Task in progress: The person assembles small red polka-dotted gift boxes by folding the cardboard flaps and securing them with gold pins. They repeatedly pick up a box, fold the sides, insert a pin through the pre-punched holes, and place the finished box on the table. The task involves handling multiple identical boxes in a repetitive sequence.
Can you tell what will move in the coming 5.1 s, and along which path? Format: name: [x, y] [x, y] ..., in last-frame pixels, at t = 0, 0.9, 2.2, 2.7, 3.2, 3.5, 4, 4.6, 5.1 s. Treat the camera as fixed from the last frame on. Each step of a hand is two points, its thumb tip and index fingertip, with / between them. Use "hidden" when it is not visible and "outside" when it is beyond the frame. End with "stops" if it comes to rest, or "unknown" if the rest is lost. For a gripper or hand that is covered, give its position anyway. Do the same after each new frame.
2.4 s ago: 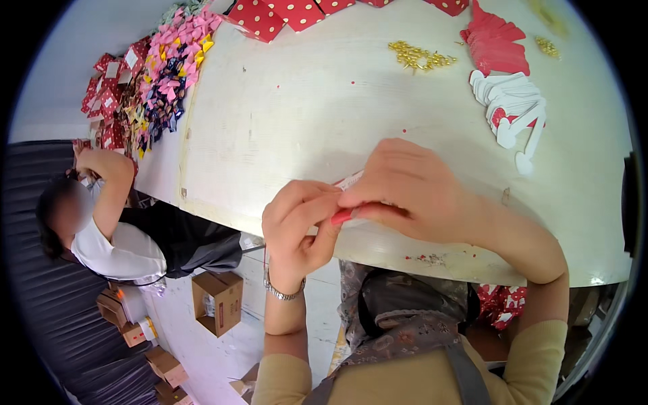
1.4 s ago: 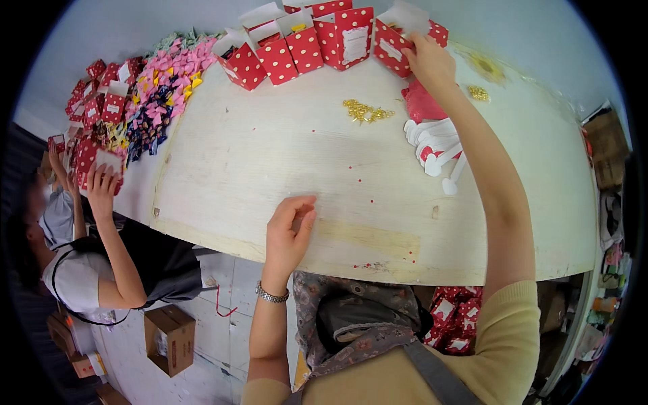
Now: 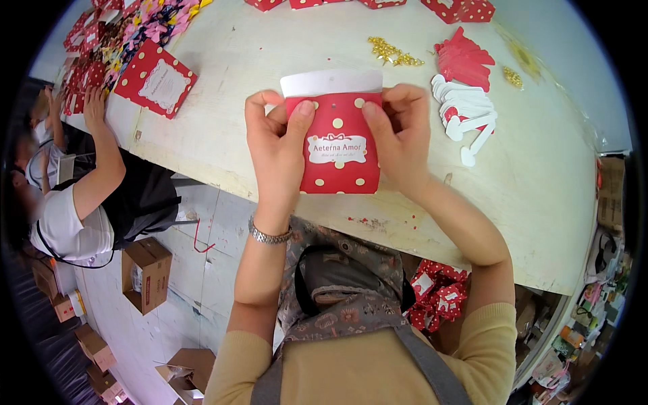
red polka-dot gift box: [335, 140] [339, 165] [313, 125] [319, 122] [313, 128] [312, 131] [321, 127] [315, 123] [318, 117]
red and white paper handle strip: [479, 142] [479, 142] hidden [512, 154] [294, 76] [289, 91] [288, 97] [296, 104] [313, 149]
gold split pin: hidden hidden hidden hidden hidden hidden [396, 64] [321, 123] [318, 123]
left hand: [306, 102]/[298, 101] [306, 117]/[315, 119] [293, 112]/[288, 105] [299, 107]/[293, 96] [301, 107]/[295, 91] [305, 117]/[290, 103] [305, 122]/[295, 109] [312, 121]/[306, 109] [313, 138]/[312, 131]
right hand: [365, 107]/[381, 84] [363, 132]/[355, 137] [435, 142]/[442, 130] [519, 181]/[517, 186] [333, 117]/[334, 114] [334, 124]/[336, 121] [405, 68]/[406, 67] [333, 135]/[341, 125] [330, 138]/[338, 128]

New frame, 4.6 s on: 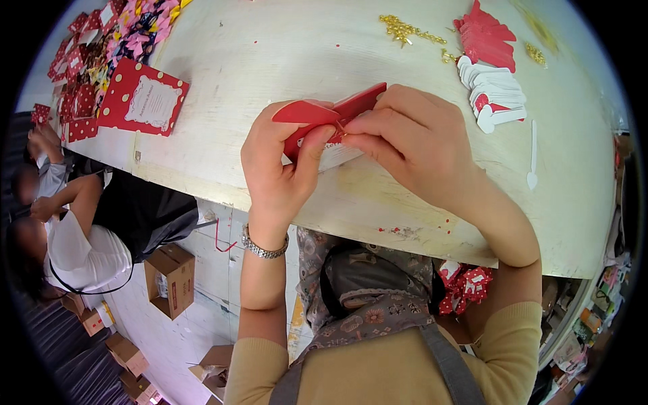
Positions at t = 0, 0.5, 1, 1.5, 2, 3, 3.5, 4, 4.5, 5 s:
red polka-dot gift box: [334, 132] [340, 128] [356, 131] [317, 144] [302, 144] [306, 160] [319, 163] [338, 164] [481, 321] hidden
red polka-dot gift box: [145, 98] [145, 98] [145, 98] [145, 98] [145, 98] [145, 98] [145, 98] [145, 98] [150, 102] [285, 122]
red and white paper handle strip: [309, 114] [327, 159] [296, 136] [302, 92] [333, 101] [332, 127] [327, 123] [339, 151] hidden hidden
gold split pin: [341, 131] [338, 132] hidden hidden hidden [326, 145] hidden hidden hidden hidden
left hand: [330, 127]/[321, 115] [333, 146]/[331, 139] [339, 143]/[327, 134] [303, 139]/[271, 134] [296, 117]/[298, 102] [317, 153]/[317, 123] [323, 155]/[313, 143] [338, 163]/[329, 148] [141, 114]/[126, 128] [294, 208]/[163, 165]
right hand: [357, 144]/[366, 133] [354, 149]/[363, 138] [375, 157]/[368, 135] [346, 149]/[360, 121] [338, 150]/[355, 133] [342, 160]/[351, 142] [336, 157]/[337, 128] [343, 176]/[373, 160] [467, 295]/[469, 264] [326, 164]/[353, 130]

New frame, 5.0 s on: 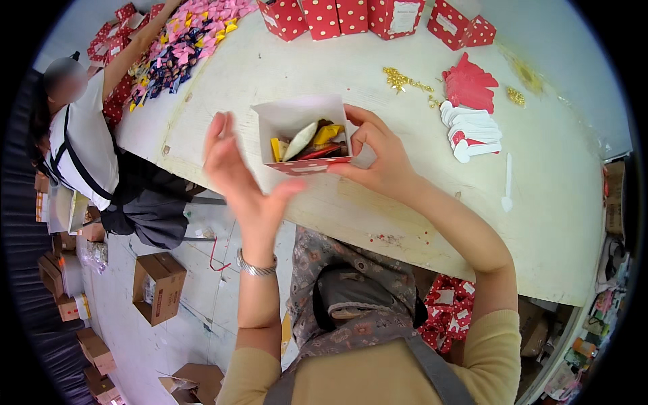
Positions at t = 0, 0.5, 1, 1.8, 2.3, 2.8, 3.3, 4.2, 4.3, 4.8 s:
red polka-dot gift box: [306, 139] [340, 153] [351, 157] [350, 173] [364, 129] [346, 150] [351, 150] [352, 159] stops
red and white paper handle strip: [508, 183] [508, 183] [508, 183] [508, 183] [508, 183] [506, 190] [425, 268] [325, 126] [321, 125] [332, 134]
gold split pin: hidden hidden hidden hidden hidden hidden hidden [434, 103] [432, 102] [364, 158]
left hand: [311, 182]/[223, 136] [310, 150]/[302, 142] [324, 115]/[324, 118] [326, 133]/[334, 137] [365, 153]/[348, 132] [330, 132]/[325, 127] [337, 128]/[334, 121] [339, 145]/[333, 136] [339, 146]/[332, 135] [344, 149]/[337, 140]
right hand: [333, 174]/[356, 148] [362, 158]/[371, 142] [368, 125]/[367, 112] [375, 144]/[365, 143] [363, 161]/[369, 136] [508, 212]/[514, 213] [455, 280]/[449, 267] [439, 110]/[439, 108] [437, 111]/[438, 109] [375, 167]/[373, 157]

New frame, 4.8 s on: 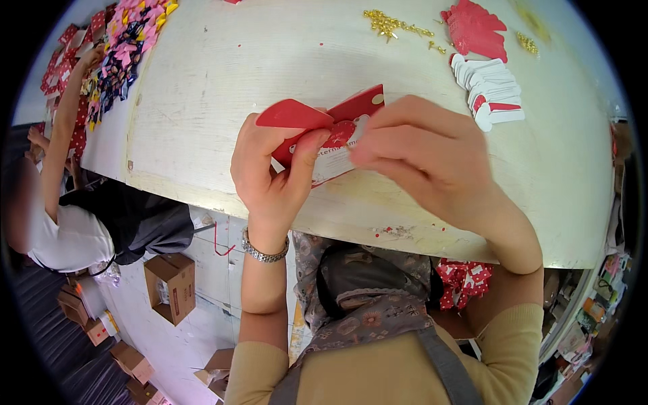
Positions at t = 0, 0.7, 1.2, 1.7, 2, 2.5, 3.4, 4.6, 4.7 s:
red polka-dot gift box: [332, 140] [336, 129] [314, 131] [322, 123] [329, 120] [321, 134] [313, 136] [312, 145] [312, 145]
red and white paper handle strip: [301, 116] [306, 105] [300, 137] [307, 130] [311, 129] [301, 159] [304, 160] [307, 165] [307, 165]
gold split pin: [351, 148] [340, 139] [331, 127] [328, 129] [325, 131] [309, 158] [318, 149] hidden hidden
left hand: [323, 132]/[309, 124] [337, 144]/[321, 125] [291, 150]/[290, 141] [299, 140]/[305, 112] [303, 142]/[312, 115] [288, 172]/[301, 119] [320, 172]/[309, 141] [319, 170]/[307, 152] [320, 171]/[308, 152]
right hand: [370, 157]/[364, 147] [364, 140]/[357, 126] [342, 146]/[352, 129] [333, 155]/[343, 146] [336, 161]/[354, 143] [331, 178]/[339, 168] [328, 168]/[336, 157] [336, 161]/[344, 147] [337, 163]/[343, 148]

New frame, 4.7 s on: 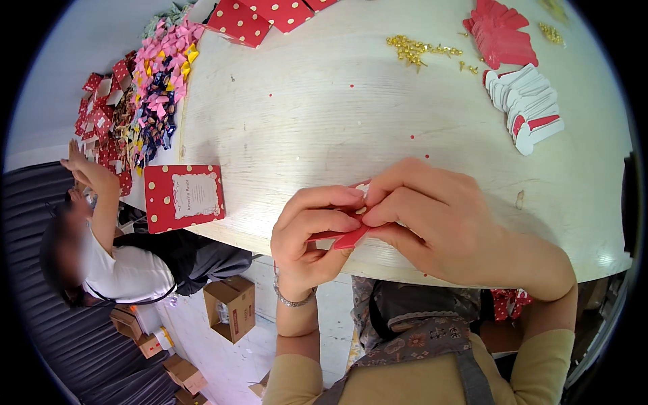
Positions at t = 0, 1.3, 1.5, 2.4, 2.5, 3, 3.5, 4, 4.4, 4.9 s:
red polka-dot gift box: [354, 211] [376, 225] [376, 224] hidden hidden hidden hidden hidden hidden hidden
red polka-dot gift box: [185, 197] [185, 197] [185, 197] [337, 147] [332, 154] [387, 170] [387, 173] [388, 177] [400, 197] [397, 181]
red and white paper handle strip: [349, 239] [370, 207] [370, 200] hidden hidden hidden hidden hidden hidden hidden
left hand: [364, 229]/[351, 218] [359, 201]/[347, 192] [362, 202]/[351, 196] [312, 262]/[258, 228] [241, 219]/[221, 171] [362, 228]/[314, 204] [340, 187]/[345, 188] [346, 190]/[327, 161] [385, 247]/[328, 208] [355, 232]/[341, 208]
right hand: [378, 226]/[382, 217] [363, 206]/[360, 194] [375, 203]/[373, 191] [365, 233]/[391, 191] [361, 235]/[388, 189] [417, 216]/[438, 151] [411, 181]/[415, 172] [395, 200]/[418, 129] [412, 265]/[441, 231] [401, 226]/[425, 199]

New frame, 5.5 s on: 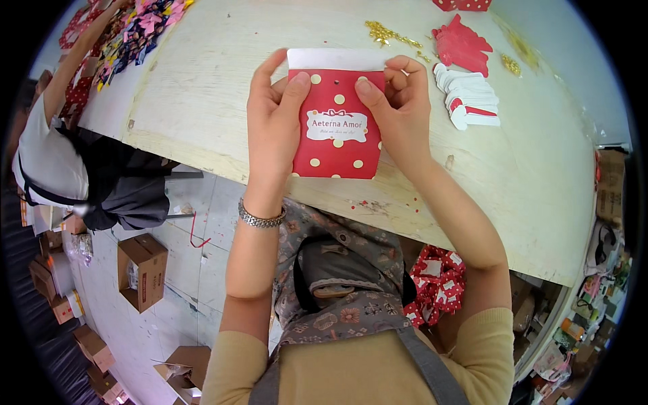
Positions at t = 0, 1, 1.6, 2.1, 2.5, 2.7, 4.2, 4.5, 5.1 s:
red polka-dot gift box: [337, 119] [329, 132] [327, 141] [300, 96] [299, 98] [305, 100] [319, 115] [317, 105] [325, 106]
red and white paper handle strip: hidden hidden hidden hidden [474, 116] [469, 138] [287, 86] [300, 83] [303, 75]
gold split pin: hidden hidden hidden hidden hidden hidden [420, 53] [317, 102] [317, 107]
left hand: [303, 77]/[293, 64] [297, 89]/[308, 80] [312, 97]/[309, 98] [308, 105]/[288, 88] [285, 81]/[283, 76] [291, 83]/[289, 76] [308, 104]/[298, 94] [311, 105]/[302, 92] [313, 108]/[302, 91]
right hand: [361, 83]/[371, 70] [353, 92]/[345, 81] [363, 109]/[354, 82] [305, 139]/[311, 122] [453, 122]/[463, 120] [468, 143]/[471, 147] [418, 67]/[421, 61] [334, 116]/[327, 98] [333, 114]/[333, 102]

